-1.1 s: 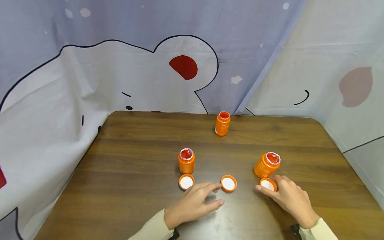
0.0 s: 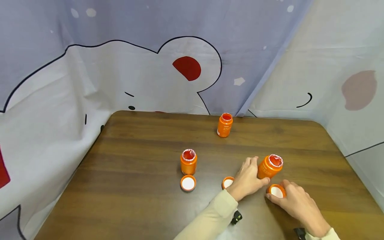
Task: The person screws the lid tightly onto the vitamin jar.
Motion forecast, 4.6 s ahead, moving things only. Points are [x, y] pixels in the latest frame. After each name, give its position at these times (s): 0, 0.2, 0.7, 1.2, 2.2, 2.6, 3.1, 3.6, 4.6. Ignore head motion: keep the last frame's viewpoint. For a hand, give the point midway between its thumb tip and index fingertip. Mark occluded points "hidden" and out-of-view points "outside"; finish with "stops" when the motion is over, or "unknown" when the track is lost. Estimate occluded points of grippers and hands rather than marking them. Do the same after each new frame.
orange jar lid: [276, 192] [284, 193] [299, 183] [291, 155] [277, 159] stops
left hand: [261, 165] [264, 163] [271, 165] [271, 167] stops
right hand: [271, 191] [279, 191] [293, 182] [282, 153] [270, 160] stops

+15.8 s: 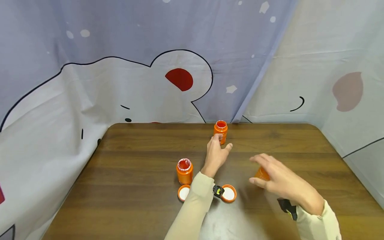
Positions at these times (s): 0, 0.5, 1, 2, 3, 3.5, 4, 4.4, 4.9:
orange vitamin jar: [221, 132] [220, 132] [221, 132] [222, 133] [225, 161] [225, 169] stops
orange jar lid: [228, 193] [228, 193] [227, 191] [233, 197] [239, 188] [244, 178] [232, 159] [226, 162] [227, 163]
left hand: [227, 140] [221, 137] [220, 133] [222, 134] [225, 162] [226, 171] stops
right hand: [248, 170] [227, 188] [222, 188] [230, 195] [235, 188] [239, 178] [230, 158] [225, 162] [228, 166]

